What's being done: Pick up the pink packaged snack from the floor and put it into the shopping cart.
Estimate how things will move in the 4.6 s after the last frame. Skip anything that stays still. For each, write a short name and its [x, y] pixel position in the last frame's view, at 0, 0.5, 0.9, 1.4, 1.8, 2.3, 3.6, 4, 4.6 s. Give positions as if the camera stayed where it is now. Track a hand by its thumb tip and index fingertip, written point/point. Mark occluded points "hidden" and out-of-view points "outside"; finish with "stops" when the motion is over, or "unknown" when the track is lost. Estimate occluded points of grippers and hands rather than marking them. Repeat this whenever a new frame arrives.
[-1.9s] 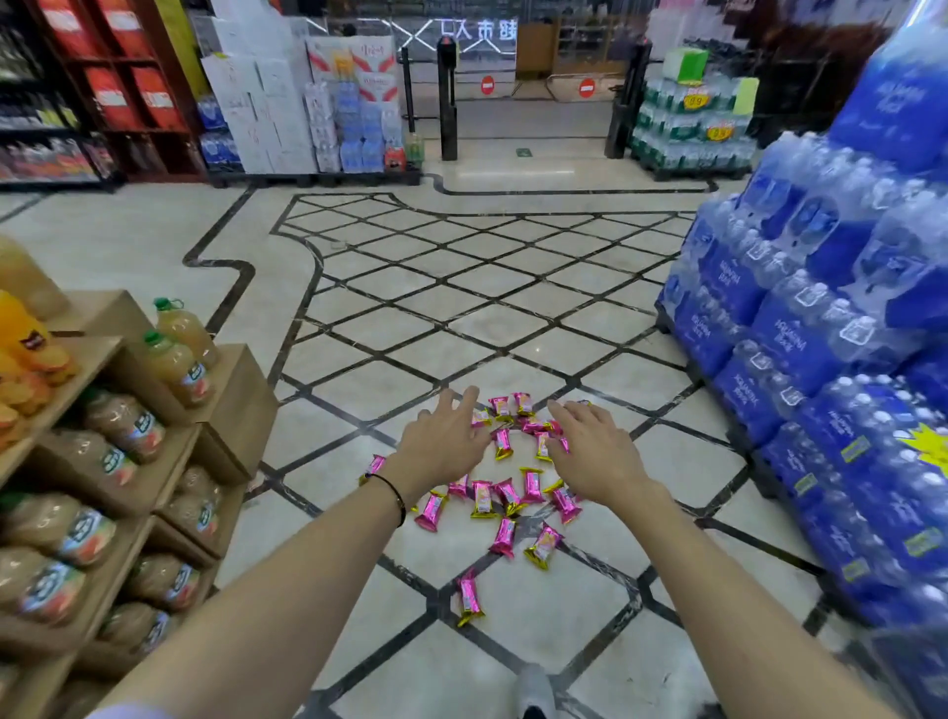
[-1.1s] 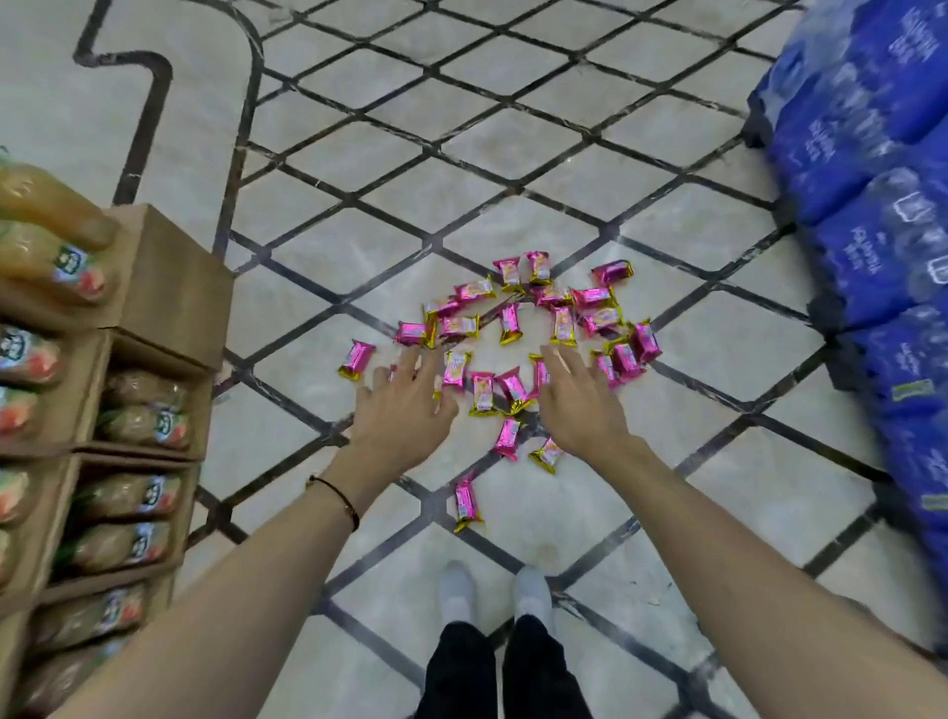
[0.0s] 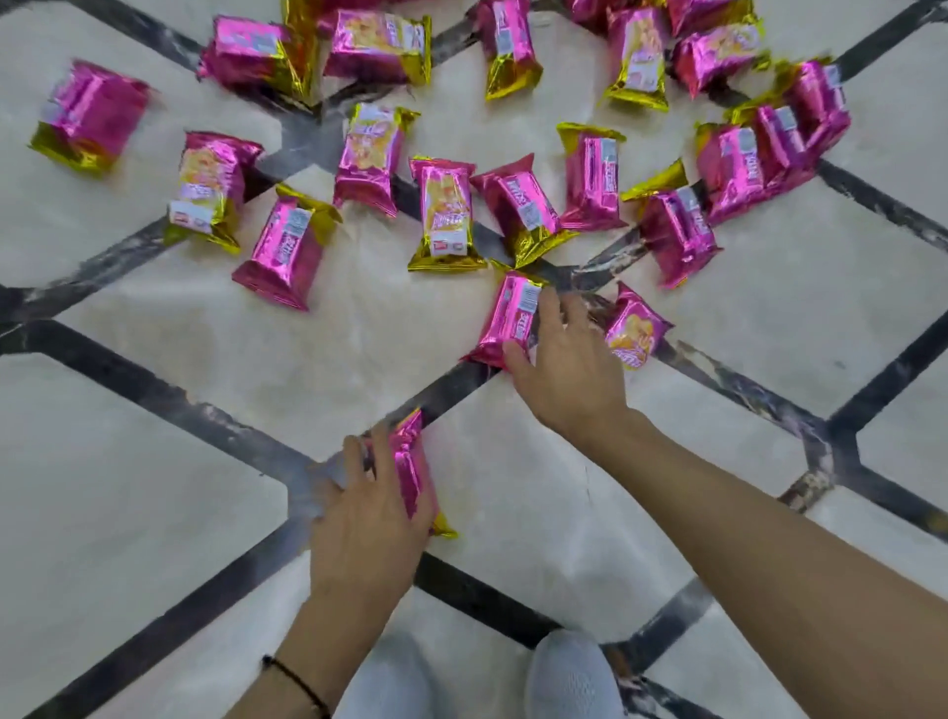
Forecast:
pink and gold snack packet: [415, 471] [402, 459] [372, 439] hidden hidden hidden hidden hidden hidden
pink and gold snack packet: [510, 317] [503, 315] [569, 359] hidden hidden hidden hidden hidden hidden
left hand: [425, 485]/[384, 431] [418, 489]/[391, 428] [384, 494]/[354, 404] unknown
right hand: [511, 340]/[544, 289] [495, 328]/[513, 281] [557, 392]/[572, 320] unknown

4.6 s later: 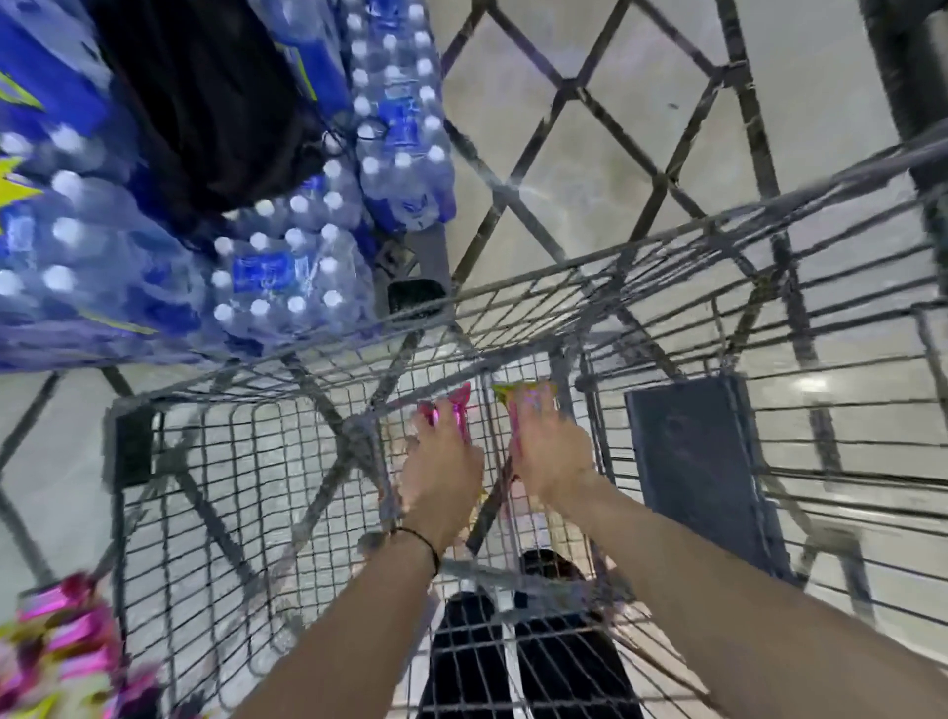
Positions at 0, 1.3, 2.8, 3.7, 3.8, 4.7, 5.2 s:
left hand: [467, 450]/[446, 410] [376, 495]/[341, 435] unknown
right hand: [520, 441]/[524, 380] [521, 471]/[502, 396] unknown

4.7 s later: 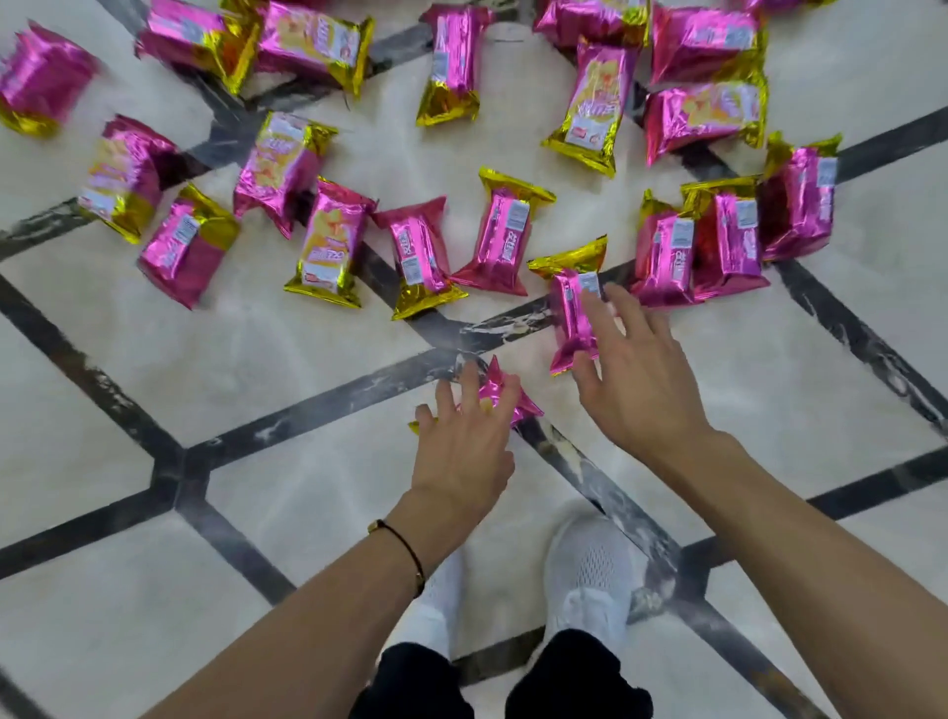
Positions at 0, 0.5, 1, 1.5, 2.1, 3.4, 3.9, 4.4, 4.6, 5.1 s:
pink and gold snack packet: [496, 400] [491, 403] [481, 382] hidden hidden hidden hidden hidden hidden hidden
pink and gold snack packet: [575, 304] [569, 291] [600, 315] hidden hidden hidden hidden hidden hidden hidden
left hand: [502, 452]/[506, 376] [469, 459]/[505, 383] [453, 450]/[484, 358] unknown
right hand: [583, 354]/[588, 293] [562, 322]/[557, 253] [589, 351]/[590, 272] unknown

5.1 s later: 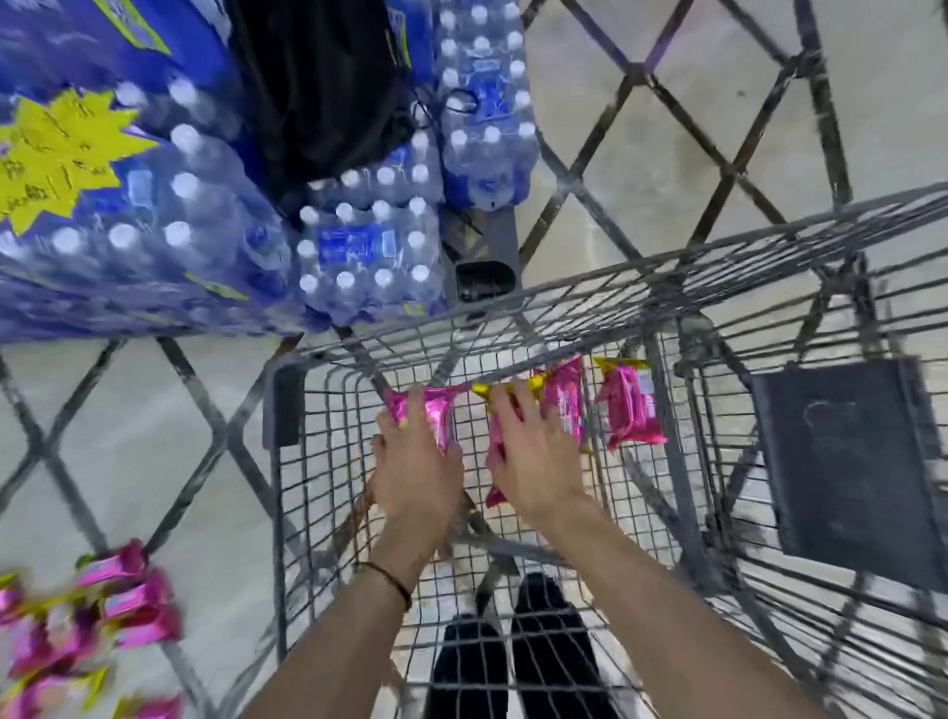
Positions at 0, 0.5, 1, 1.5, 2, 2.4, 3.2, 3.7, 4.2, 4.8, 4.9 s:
pink and gold snack packet: [505, 430] [492, 413] [493, 417] [497, 426] stops
left hand: [450, 437]/[414, 386] [456, 428]/[422, 382] [449, 431]/[414, 390] [356, 559]/[296, 460] unknown
right hand: [495, 451]/[499, 386] [478, 429]/[483, 375] [494, 421]/[502, 370] [554, 530]/[571, 421] unknown

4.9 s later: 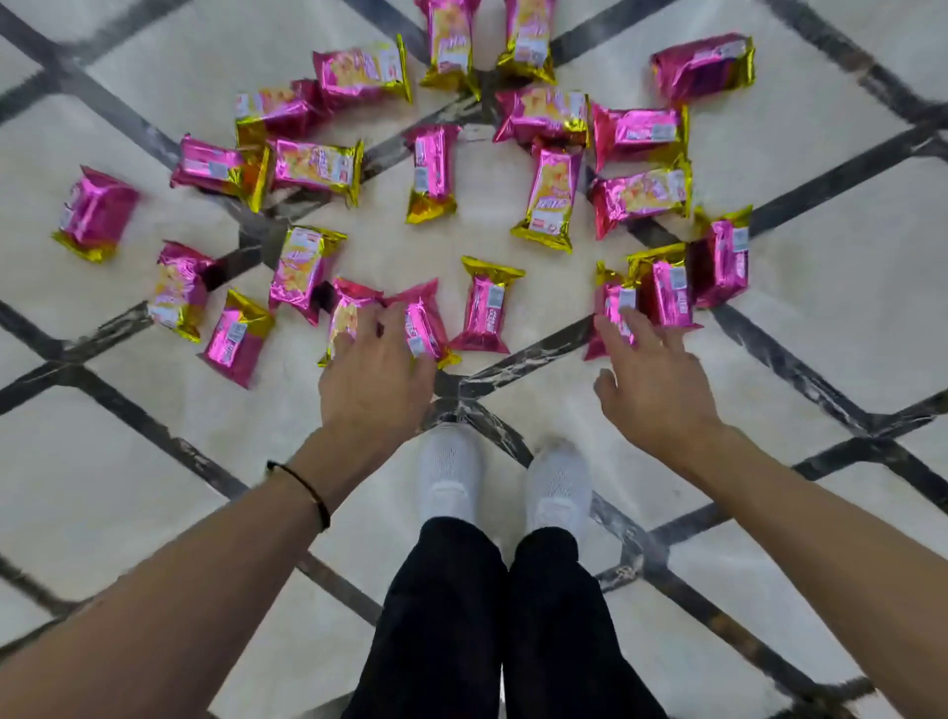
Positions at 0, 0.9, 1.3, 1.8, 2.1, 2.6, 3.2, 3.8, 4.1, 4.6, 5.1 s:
pink and gold snack packet: [424, 322] [419, 310] [418, 313] [416, 284] outside hidden hidden hidden hidden hidden hidden
pink and gold snack packet: [613, 308] [610, 301] [599, 306] [624, 274] outside hidden hidden hidden hidden hidden hidden
left hand: [416, 351]/[398, 315] [439, 321]/[415, 282] [433, 333]/[420, 287] [429, 326]/[415, 234] unknown
right hand: [612, 376]/[609, 318] [597, 313]/[606, 267] [591, 316]/[594, 266] [614, 302]/[619, 191] unknown

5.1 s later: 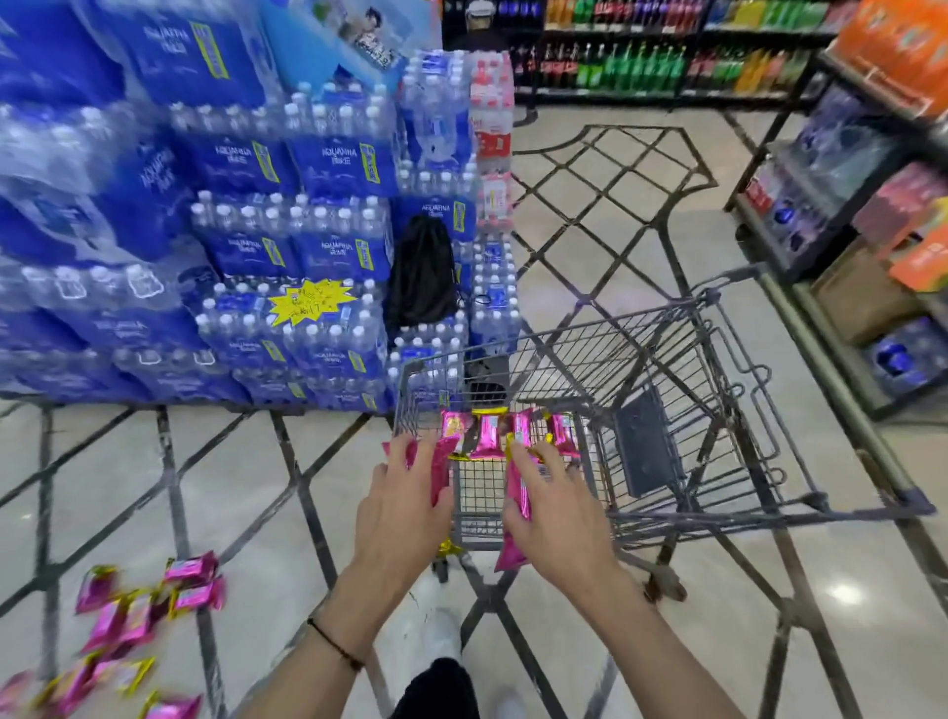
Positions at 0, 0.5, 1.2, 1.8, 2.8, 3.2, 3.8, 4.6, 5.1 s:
pink and gold snack packet: [428, 471] [454, 409] [450, 458] [447, 474] [447, 488] [447, 488] [447, 488] hidden hidden
pink and gold snack packet: [520, 497] [508, 435] [493, 467] [486, 486] [489, 494] [489, 494] [489, 494] hidden hidden
left hand: [448, 482]/[434, 433] [468, 419]/[460, 383] [461, 463]/[456, 443] [460, 483]/[455, 459] [427, 439]/[418, 414] [361, 424]/[341, 401] [164, 553]/[105, 549] outside outside
right hand: [507, 493]/[517, 436] [500, 428]/[507, 388] [488, 462]/[494, 432] [480, 484]/[489, 457] [476, 445]/[478, 421] [415, 387]/[415, 360] [240, 456]/[212, 422] outside outside

